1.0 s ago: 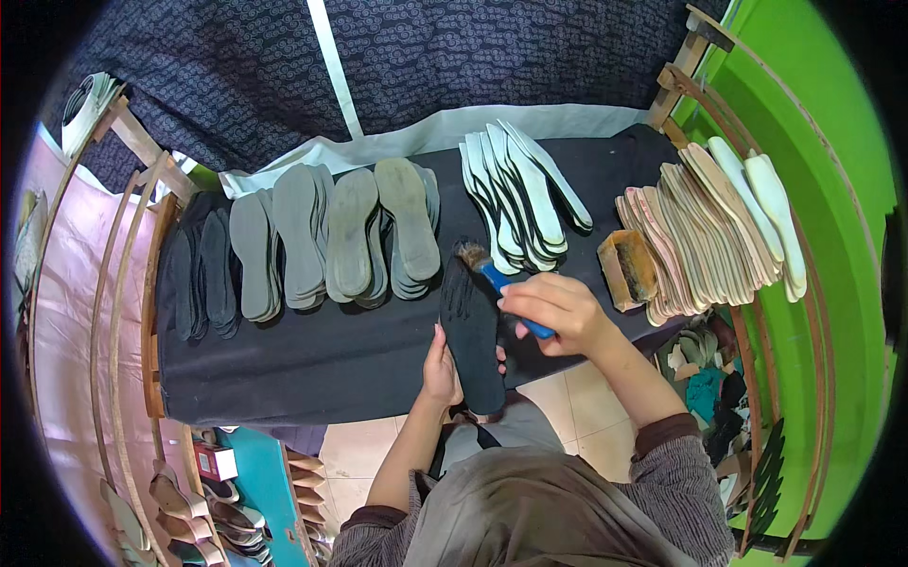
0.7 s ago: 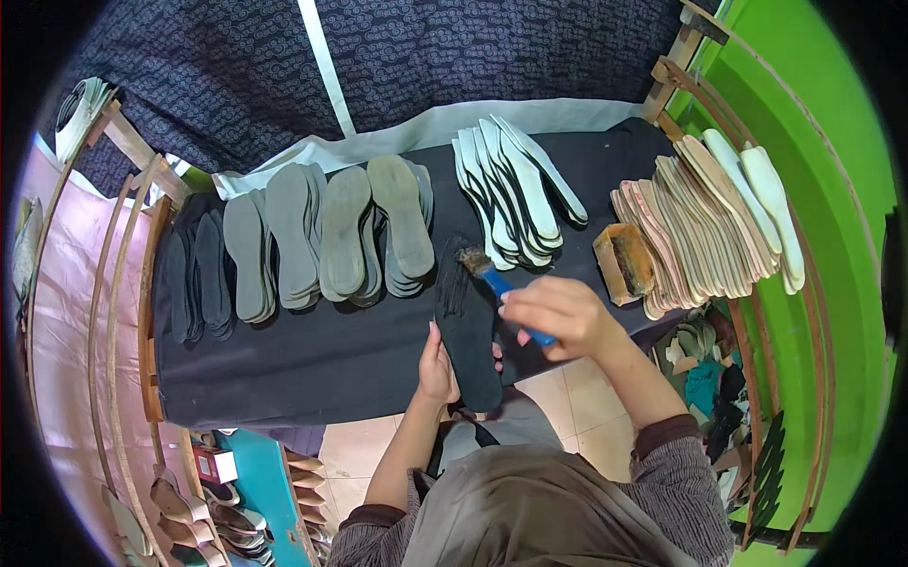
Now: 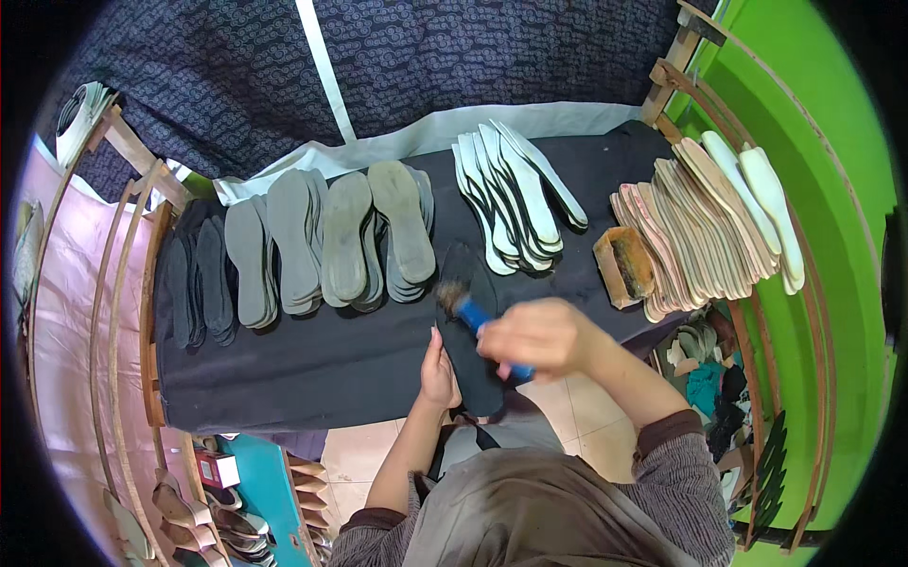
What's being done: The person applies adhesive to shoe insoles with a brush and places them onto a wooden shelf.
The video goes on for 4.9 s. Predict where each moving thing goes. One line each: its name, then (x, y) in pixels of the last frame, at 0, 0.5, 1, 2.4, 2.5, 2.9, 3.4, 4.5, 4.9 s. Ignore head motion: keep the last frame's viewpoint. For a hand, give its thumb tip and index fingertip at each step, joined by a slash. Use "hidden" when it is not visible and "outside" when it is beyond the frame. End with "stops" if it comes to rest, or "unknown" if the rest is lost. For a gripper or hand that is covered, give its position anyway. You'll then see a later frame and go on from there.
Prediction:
black pointed insole: (467, 332) (464, 331) (463, 327) (451, 321) (455, 322) (455, 324) (449, 320) (439, 319) (434, 318)
blue-handled glue brush: (482, 327) (494, 289) (486, 347) (465, 370) (485, 334) (488, 340) (477, 378) (492, 357) (485, 361)
left hand: (429, 326)/(477, 320) (428, 325)/(480, 321) (424, 325)/(473, 320) (415, 331)/(450, 314) (423, 330)/(457, 313) (418, 330)/(457, 314) (414, 329)/(460, 315) (408, 328)/(445, 306) (405, 328)/(438, 300)
right hand: (518, 361)/(495, 347) (523, 328)/(501, 308) (516, 391)/(493, 358) (485, 395)/(478, 375) (491, 373)/(487, 352) (497, 382)/(491, 363) (496, 402)/(488, 384) (497, 392)/(494, 374) (489, 389)/(488, 371)

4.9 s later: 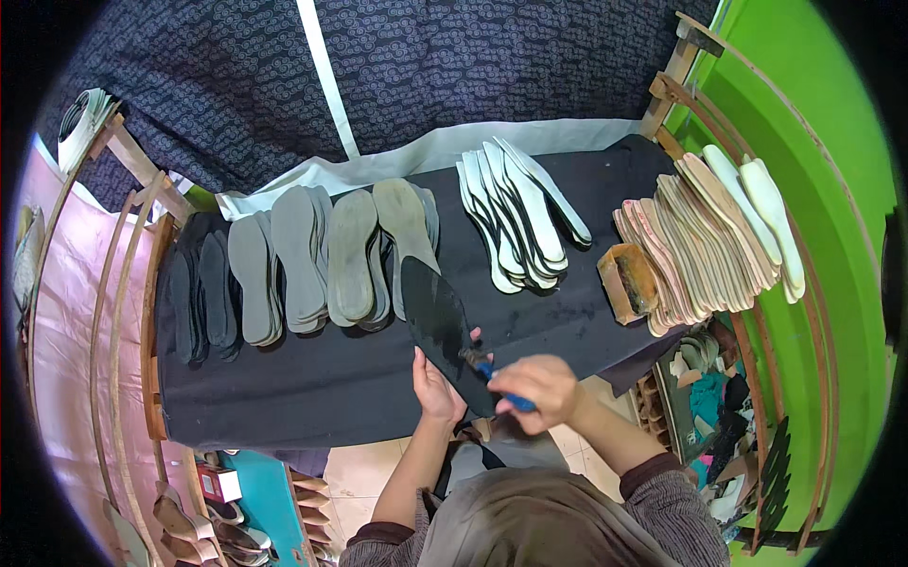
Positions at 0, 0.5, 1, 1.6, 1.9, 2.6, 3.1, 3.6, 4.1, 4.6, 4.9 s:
blue-handled glue brush: (495, 380) (505, 385) (519, 387) (514, 387) (516, 388) (520, 415) (535, 394) (513, 423) (476, 363) (491, 394) (476, 350)
right hand: (499, 407)/(499, 390) (506, 406)/(508, 391) (520, 403)/(523, 386) (513, 413)/(515, 397) (513, 414)/(517, 397) (522, 426)/(524, 412) (534, 415)/(535, 401) (518, 434)/(518, 423) (476, 382)/(474, 366) (497, 416)/(491, 400) (485, 369)/(486, 354)

